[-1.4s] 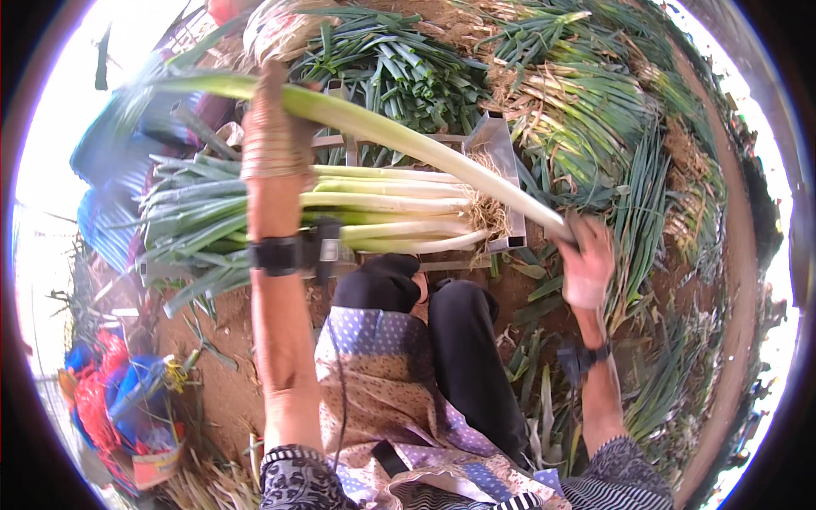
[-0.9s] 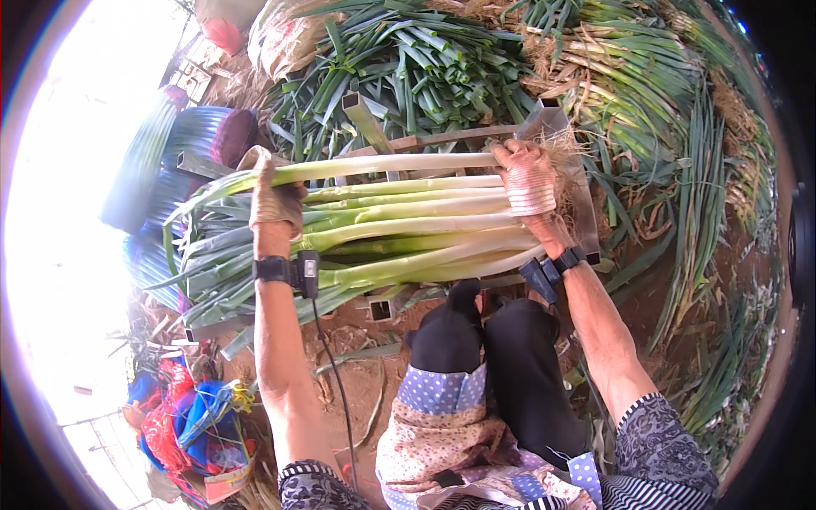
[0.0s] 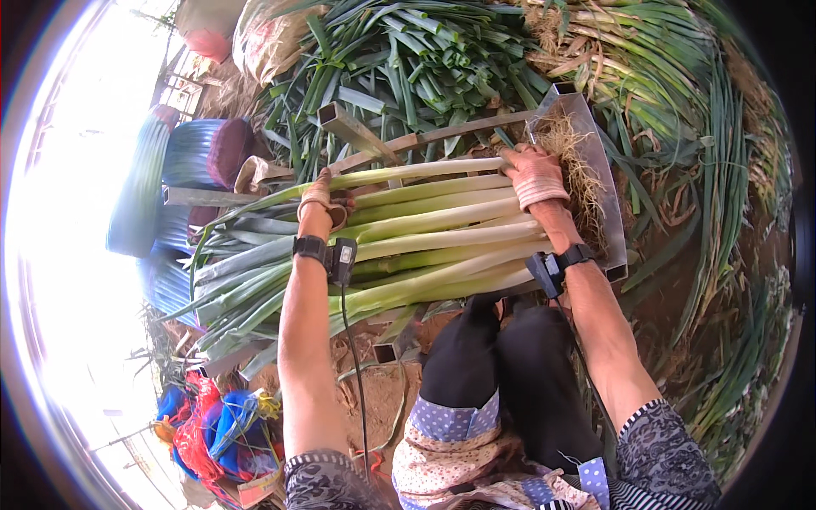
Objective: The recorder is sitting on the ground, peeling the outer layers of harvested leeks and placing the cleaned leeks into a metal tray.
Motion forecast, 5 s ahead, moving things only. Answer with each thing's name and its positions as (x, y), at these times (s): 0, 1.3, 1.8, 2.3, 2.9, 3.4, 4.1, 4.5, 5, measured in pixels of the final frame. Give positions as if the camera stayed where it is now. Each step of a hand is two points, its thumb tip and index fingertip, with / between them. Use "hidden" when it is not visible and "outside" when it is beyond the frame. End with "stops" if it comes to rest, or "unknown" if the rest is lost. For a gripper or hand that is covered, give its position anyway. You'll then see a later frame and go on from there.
long peeled leek: (376, 175) (394, 190) (382, 195) (392, 191) (461, 166) hidden hidden hidden hidden
slender leek with green leaves: hidden hidden hidden hidden hidden (729, 294) (729, 294) (725, 276) (730, 270)
left hand: (329, 166)/(335, 181) (365, 206)/(356, 187) (334, 208)/(331, 203) (329, 201)/(333, 190) (415, 188)/(415, 166) (747, 347)/(752, 324) (727, 269)/(722, 259) (729, 283)/(724, 278) (737, 300)/(730, 294)
right hand: (507, 170)/(507, 157) (494, 188)/(499, 168) (494, 191)/(499, 173) (488, 186)/(495, 168) (623, 334)/(632, 319) (586, 381)/(602, 364) (637, 399)/(644, 395) (658, 316)/(668, 314) (665, 309)/(674, 310)

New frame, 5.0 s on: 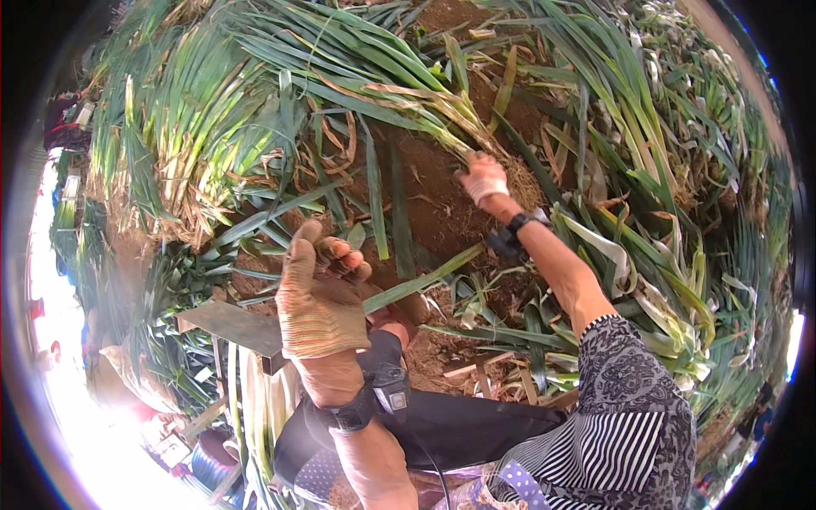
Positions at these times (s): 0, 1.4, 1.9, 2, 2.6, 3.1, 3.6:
slender leek with green leaves: (393, 107) (342, 318) (292, 246) (253, 258) (271, 266) (269, 345) (254, 270)
left hand: (290, 250)/(308, 231) (326, 241)/(359, 177) (227, 253)/(247, 224) (199, 288)/(229, 247) (173, 310)/(192, 284) (199, 285)/(217, 272) (179, 307)/(198, 283)
right hand: (452, 183)/(466, 163) (528, 300)/(546, 277) (427, 216)/(418, 210) (502, 213)/(492, 212) (581, 268)/(582, 241) (488, 350)/(478, 331) (618, 329)/(624, 300)

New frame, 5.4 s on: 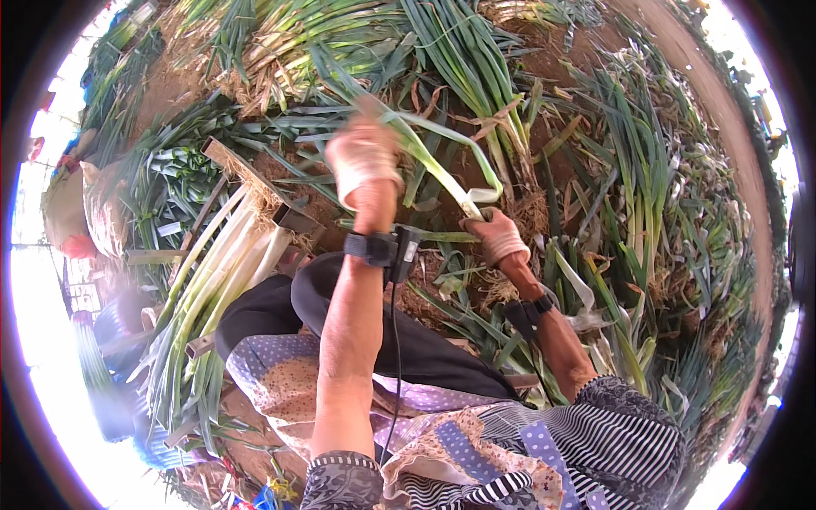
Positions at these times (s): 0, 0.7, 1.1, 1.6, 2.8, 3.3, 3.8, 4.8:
slender leek with green leaves: (414, 147) (395, 150) (346, 139) (327, 148) (319, 141) (344, 175) (329, 168) (279, 165)
left hand: (370, 100)/(389, 124) (342, 115)/(381, 114) (287, 126)/(323, 110) (253, 132)/(289, 112) (270, 143)/(339, 151) (241, 127)/(312, 121) (220, 122)/(273, 115) (213, 153)/(251, 143)
right hand: (464, 223)/(480, 216) (488, 251)/(502, 221) (431, 232)/(464, 201) (552, 274)/(549, 272) (416, 218)/(423, 183) (494, 262)/(493, 259) (558, 332)/(567, 329) (566, 311)/(577, 304)

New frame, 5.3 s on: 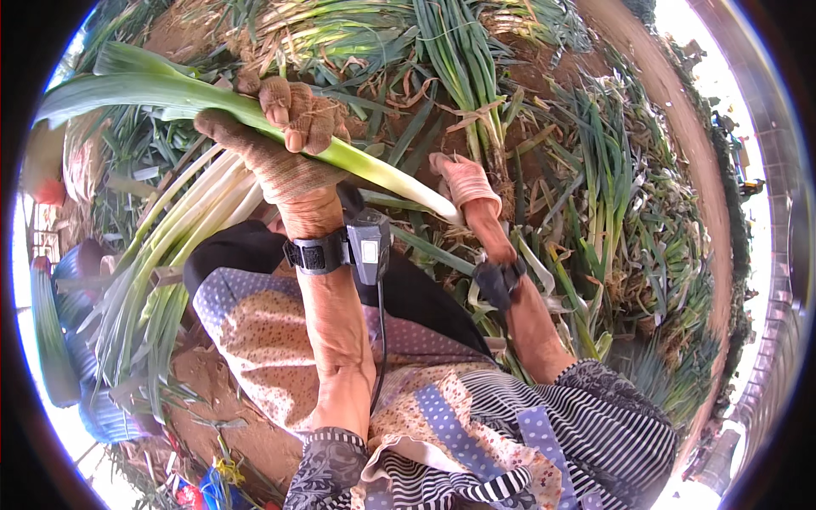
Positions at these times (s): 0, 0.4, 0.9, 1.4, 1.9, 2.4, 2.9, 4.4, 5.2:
slender leek with green leaves: (300, 135) (175, 196) (111, 274) (57, 279) hidden (52, 271) (138, 244) (146, 213) hidden
left hand: (192, 125)/(255, 104) (63, 222)/(99, 176) (51, 333)/(62, 299) (41, 315)/(48, 293) unknown
right hand: (445, 179)/(436, 163) (502, 183)/(512, 159) (490, 205)/(493, 205) (525, 268)/(535, 260) (509, 282)/(522, 277) (506, 285)/(509, 281) (482, 295)/(492, 290) (482, 296)/(488, 291) (456, 283)/(458, 280)

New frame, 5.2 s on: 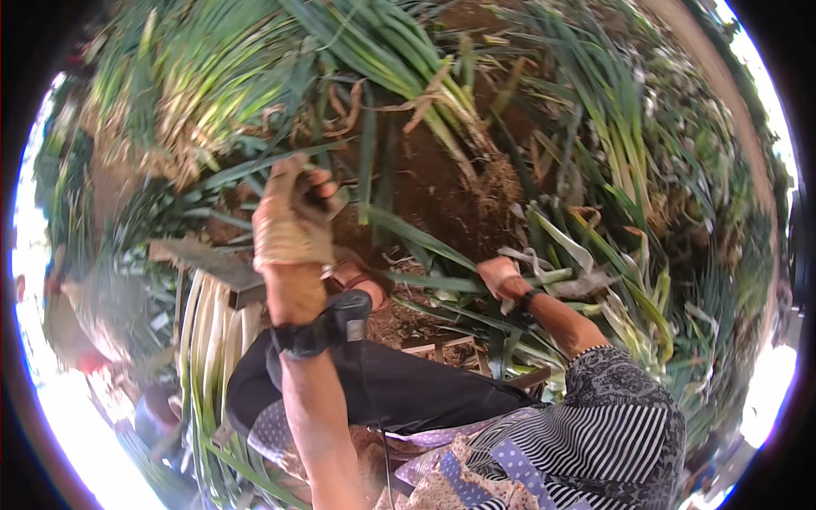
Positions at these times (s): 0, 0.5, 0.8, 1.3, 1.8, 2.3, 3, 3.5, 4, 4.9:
thick leek with fanned leaves: (405, 87) (405, 87) (409, 67) (379, 96) (489, 238) (367, 143) (259, 199) (276, 218) (282, 166) (291, 193)
left hand: (286, 158)/(303, 161) (321, 143)/(341, 147) (330, 141)/(352, 148) (342, 131)/(355, 135) (413, 142)/(415, 169) (315, 114)/(340, 111) (133, 238)/(170, 205) (154, 210)/(192, 184) (152, 206)/(188, 167) (162, 186)/(181, 205)
right hand: (491, 284)/(492, 279) (515, 235)/(516, 221) (464, 162)/(476, 159) (440, 211)/(454, 214) (545, 370)/(556, 332) (418, 196)/(447, 147) (629, 325)/(638, 323) (432, 273)/(420, 255) (642, 344)/(649, 340) (521, 231)/(515, 209)

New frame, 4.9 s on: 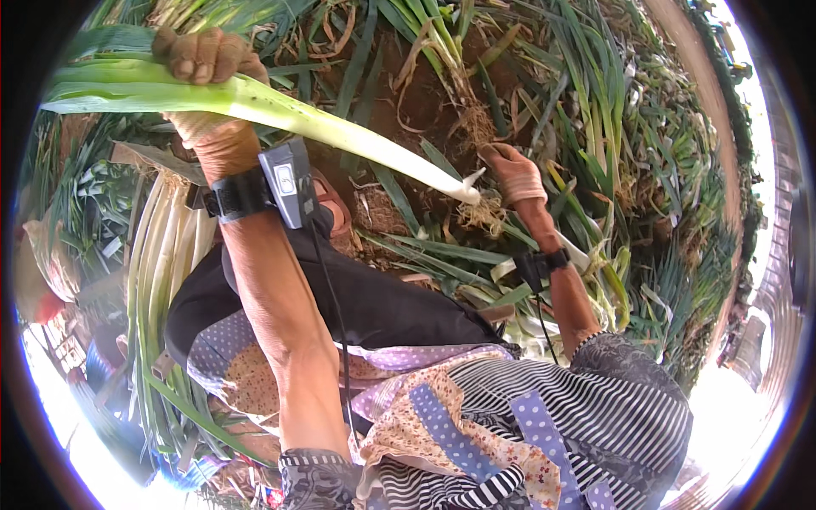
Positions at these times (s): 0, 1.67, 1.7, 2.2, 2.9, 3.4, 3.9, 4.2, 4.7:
thick leek with fanned leaves: (261, 105) (284, 69) (299, 68) (309, 37) (255, 43) (268, 81) (278, 83) (278, 93) (262, 106)
left hand: (156, 44)/(169, 62) (202, 43)/(225, 38) (211, 38)/(233, 34) (300, 23)/(289, 14) (414, 111)/(408, 114) (198, 31)/(236, 29) (205, 22)/(243, 26) (205, 33)/(237, 34) (162, 44)/(194, 45)
right hand: (485, 167)/(480, 146) (482, 197)/(497, 164) (472, 200)/(486, 164) (452, 196)/(476, 174) (479, 219)/(453, 224) (457, 260)/(463, 240) (397, 161)/(412, 98) (391, 183)/(381, 157) (512, 265)/(515, 265)

